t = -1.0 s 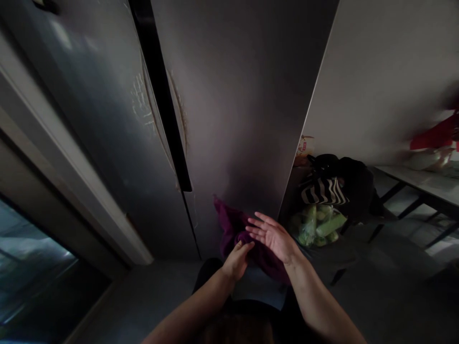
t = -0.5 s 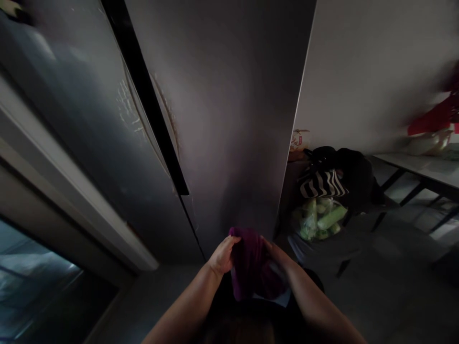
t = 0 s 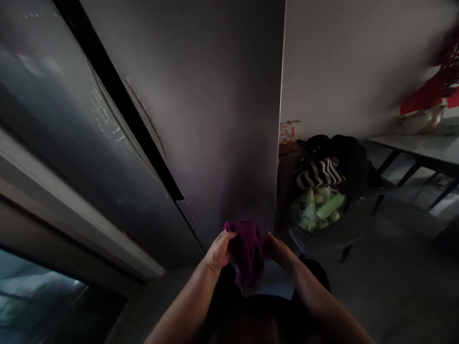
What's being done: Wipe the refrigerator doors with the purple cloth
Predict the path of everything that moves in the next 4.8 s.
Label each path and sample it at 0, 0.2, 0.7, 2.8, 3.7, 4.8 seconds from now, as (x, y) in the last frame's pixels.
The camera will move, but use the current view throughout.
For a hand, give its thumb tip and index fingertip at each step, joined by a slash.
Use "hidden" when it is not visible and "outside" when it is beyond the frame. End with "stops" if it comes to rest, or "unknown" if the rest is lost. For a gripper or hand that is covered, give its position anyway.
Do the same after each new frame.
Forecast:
purple cloth: (247, 252) (251, 250) (257, 239) (234, 242) (241, 142) (241, 147)
left hand: (239, 233)/(240, 231) (235, 230)/(236, 229) (222, 227)/(219, 219) (195, 243)/(200, 239) (238, 152)/(236, 134) (235, 168)/(233, 148)
right hand: (266, 232)/(260, 242) (274, 225)/(275, 226) (287, 223)/(280, 209) unknown

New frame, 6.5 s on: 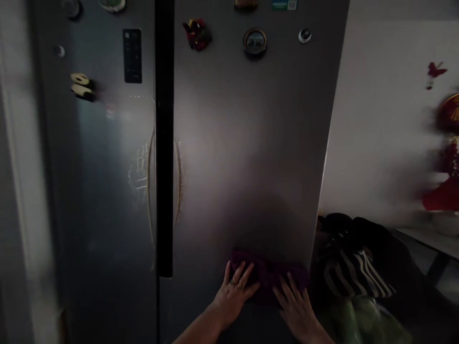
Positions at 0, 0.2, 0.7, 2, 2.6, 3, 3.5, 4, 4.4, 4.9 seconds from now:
purple cloth: (268, 277) (263, 257) (227, 178) (201, 273) (233, 274) (276, 216) (278, 201) (271, 288) (268, 339) (261, 311)
left hand: (249, 292)/(263, 281) (245, 275)/(257, 261) (201, 196)/(213, 174) (180, 293)/(193, 278) (211, 294)/(227, 278) (255, 240)/(268, 213) (261, 219)/(276, 200) (246, 294)/(266, 286) outside (233, 328)/(246, 322)
right hand: (286, 305)/(270, 284) (280, 283)/(265, 262) (234, 197)/(230, 173) (216, 292)/(202, 276) (256, 293)/(236, 281) (292, 235)/(283, 215) (289, 227)/(284, 204) (289, 311)/(275, 298) outside (281, 326)/(266, 319)

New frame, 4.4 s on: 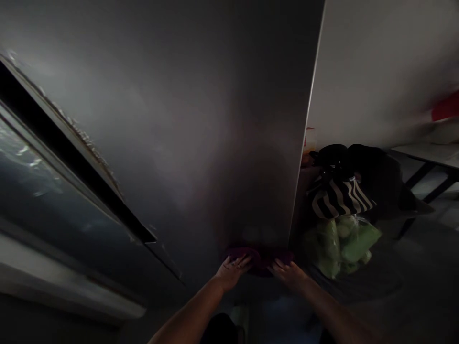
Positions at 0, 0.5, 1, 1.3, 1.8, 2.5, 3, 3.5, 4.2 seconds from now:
purple cloth: (260, 260) (251, 245) (176, 193) (173, 217) (201, 256) (204, 271) (209, 263) (229, 261) (263, 251)
left hand: (237, 271)/(254, 264) (229, 261)/(240, 254) (157, 216)/(159, 198) (155, 234)/(162, 220) (197, 279)/(201, 262) outside/(198, 316) outside outside (228, 321)/(238, 297)
right hand: (285, 270)/(262, 273) (268, 253)/(255, 251) (189, 216)/(169, 197) (182, 234)/(163, 221) (216, 256)/(203, 258) (212, 277)/(196, 270) (197, 275)/(206, 256) (234, 264)/(220, 257) (261, 255)/(260, 240)

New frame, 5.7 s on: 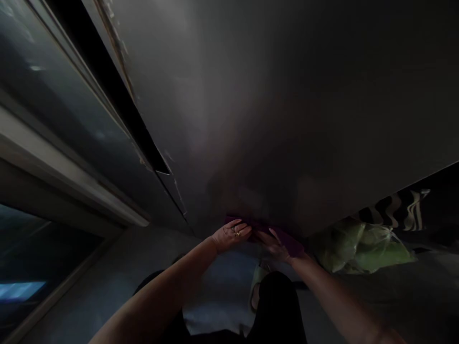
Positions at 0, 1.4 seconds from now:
purple cloth: (263, 232) (196, 200)
left hand: (243, 237)/(252, 234) (185, 218)/(184, 202)

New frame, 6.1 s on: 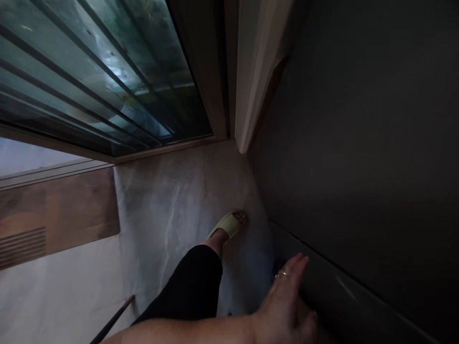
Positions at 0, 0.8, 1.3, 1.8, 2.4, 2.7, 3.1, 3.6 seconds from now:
left hand: (306, 317)/(304, 259) (273, 307)/(307, 319) unknown

